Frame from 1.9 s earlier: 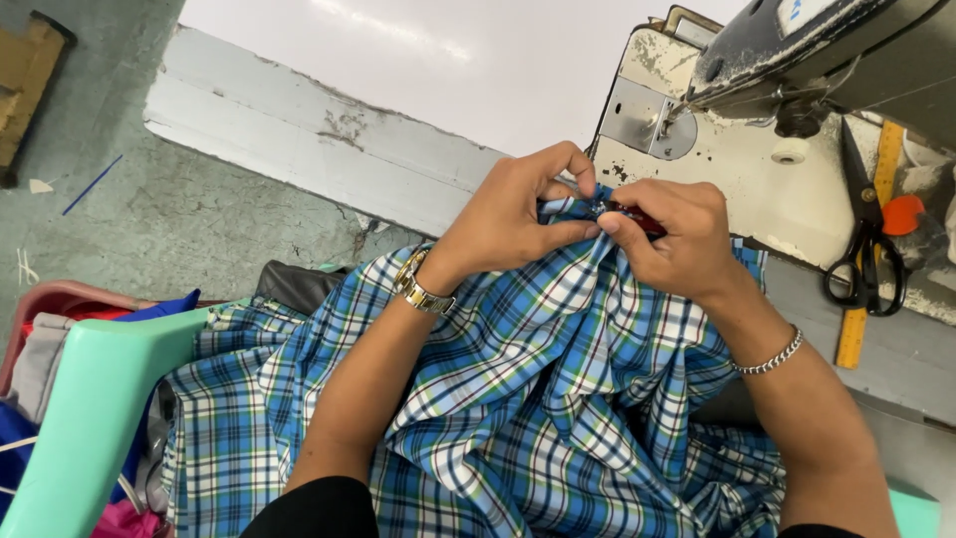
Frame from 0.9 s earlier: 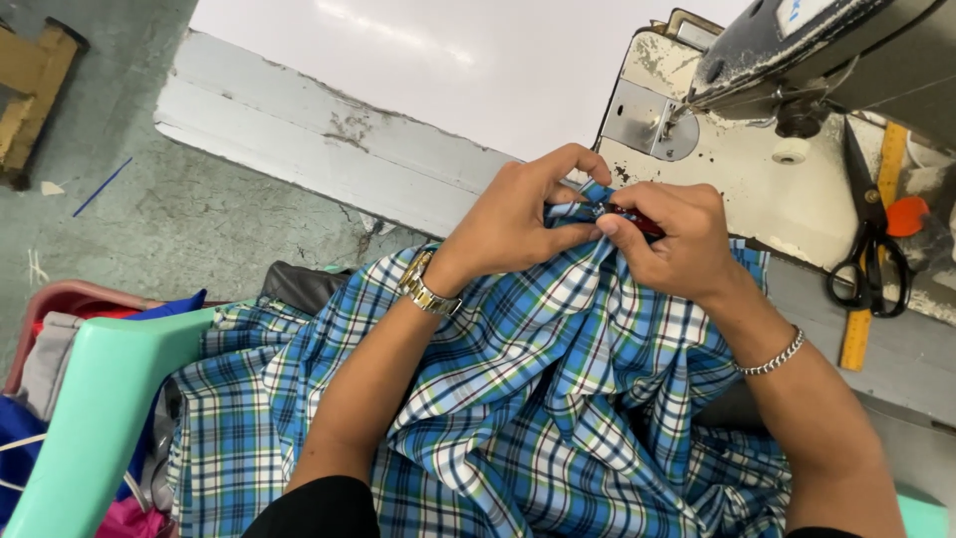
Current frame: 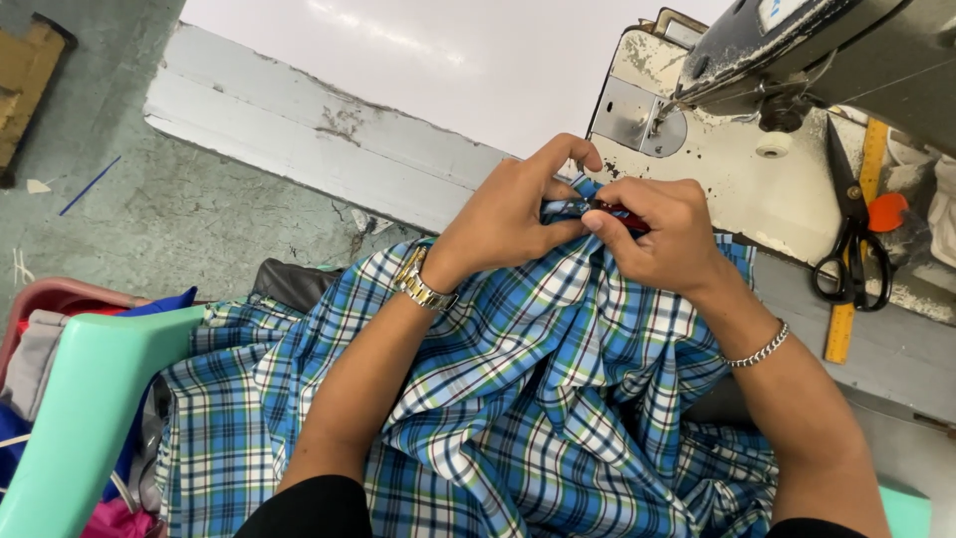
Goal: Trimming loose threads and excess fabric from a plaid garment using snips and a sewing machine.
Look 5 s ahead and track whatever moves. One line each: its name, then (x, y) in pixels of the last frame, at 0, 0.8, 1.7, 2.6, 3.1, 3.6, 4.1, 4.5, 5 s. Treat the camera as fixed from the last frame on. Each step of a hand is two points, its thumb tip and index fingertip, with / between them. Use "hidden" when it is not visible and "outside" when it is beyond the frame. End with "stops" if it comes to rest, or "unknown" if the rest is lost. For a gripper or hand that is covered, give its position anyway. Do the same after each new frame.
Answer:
blue plaid garment: (520, 378) (527, 379) (535, 372) (525, 373) (574, 508) outside (554, 390) (562, 347) (620, 382)
red-handled thread snips: (615, 214) (644, 142) (676, 151) (665, 222) outside outside (761, 242) (638, 146) (625, 210)
left hand: (586, 233)/(601, 169) (589, 224)/(592, 162) (577, 220)/(618, 183) (544, 290)/(477, 276) (482, 425)/(426, 379) unknown
right hand: (585, 205)/(594, 210) (660, 141)/(633, 175) (648, 149)/(662, 156) (630, 270)/(620, 222) outside outside (725, 241)/(754, 248) (622, 153)/(631, 157) (604, 225)/(619, 226)

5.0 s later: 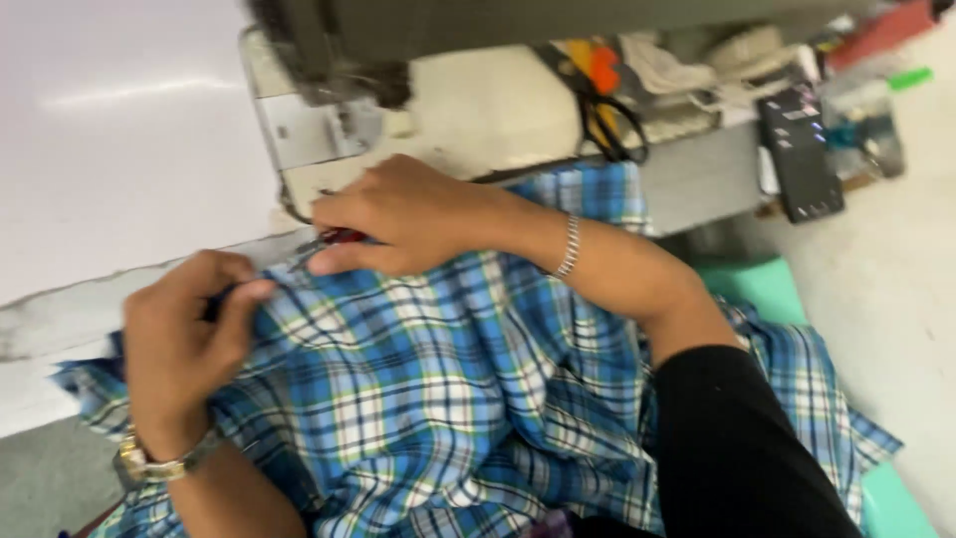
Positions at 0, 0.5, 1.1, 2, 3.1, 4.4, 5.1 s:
blue plaid garment: (448, 381) (464, 401) (367, 428) (349, 441) stops
red-handled thread snips: (338, 238) (328, 215) (300, 240) (296, 253) (302, 253) (291, 257) (291, 260)
left hand: (273, 278)/(257, 281) (274, 284)/(257, 279) (259, 297)/(259, 286) (246, 290)/(237, 298) (228, 291)/(233, 306) (251, 300)/(251, 297) (252, 299)/(254, 294)
right hand: (315, 274)/(354, 247) (308, 256)/(352, 231) (292, 257)/(309, 247) (281, 268)/(304, 256) (284, 262)/(311, 258) (278, 275)/(301, 264) (273, 278)/(302, 266)

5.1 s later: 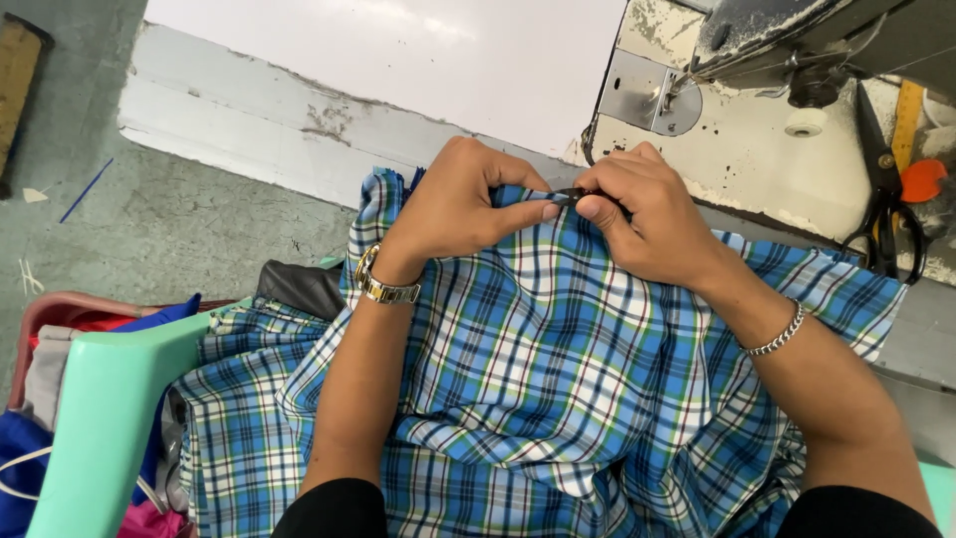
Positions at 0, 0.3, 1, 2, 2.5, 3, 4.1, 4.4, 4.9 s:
left hand: (554, 207)/(559, 204) (557, 207)/(563, 204) (560, 208)/(566, 204) (569, 213)/(558, 215) (569, 215)/(558, 218) (575, 215)/(552, 219) (577, 217)/(545, 214) stops

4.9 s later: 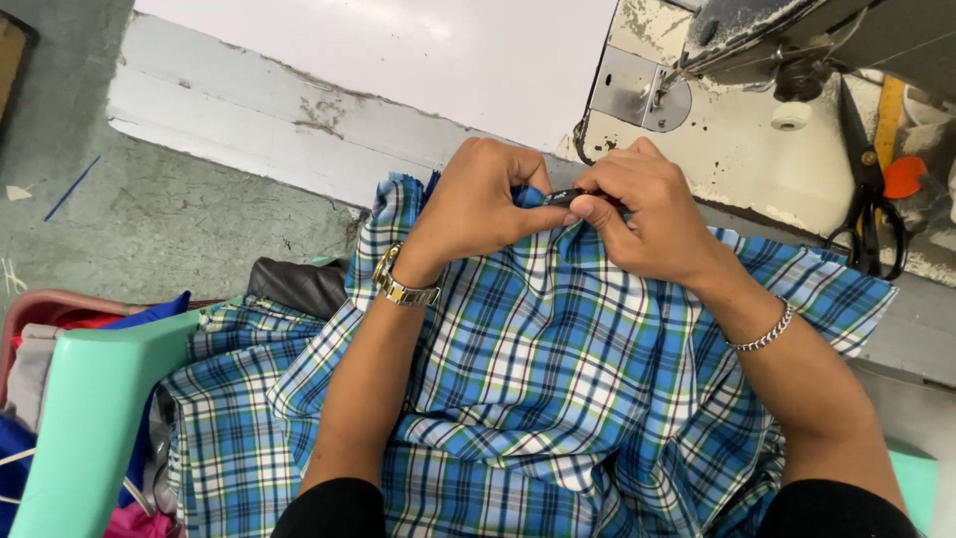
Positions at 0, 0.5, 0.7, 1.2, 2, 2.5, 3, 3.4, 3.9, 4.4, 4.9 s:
blue plaid garment: (538, 366) (540, 365) (540, 367) (541, 366) (527, 388) (541, 377) stops
red-handled thread snips: (580, 196) (583, 196) (582, 198) (581, 195) (627, 212) (617, 175) (609, 184) (606, 193) stops
left hand: (576, 212)/(544, 209) (580, 213)/(544, 209) (578, 213)/(543, 209) (575, 209)/(544, 207) (522, 200)/(510, 197) (575, 208)/(566, 203) (575, 217)/(589, 202) (573, 219)/(589, 210) (576, 223)/(591, 212) (574, 219)/(583, 210) (572, 217)/(581, 208)
right hand: (567, 203)/(579, 206) (567, 201)/(579, 202) (566, 206)/(577, 203) (566, 201)/(574, 199) (572, 220)/(595, 228) (619, 174)/(602, 170) (589, 206)/(594, 177) (588, 209)/(590, 189) stops

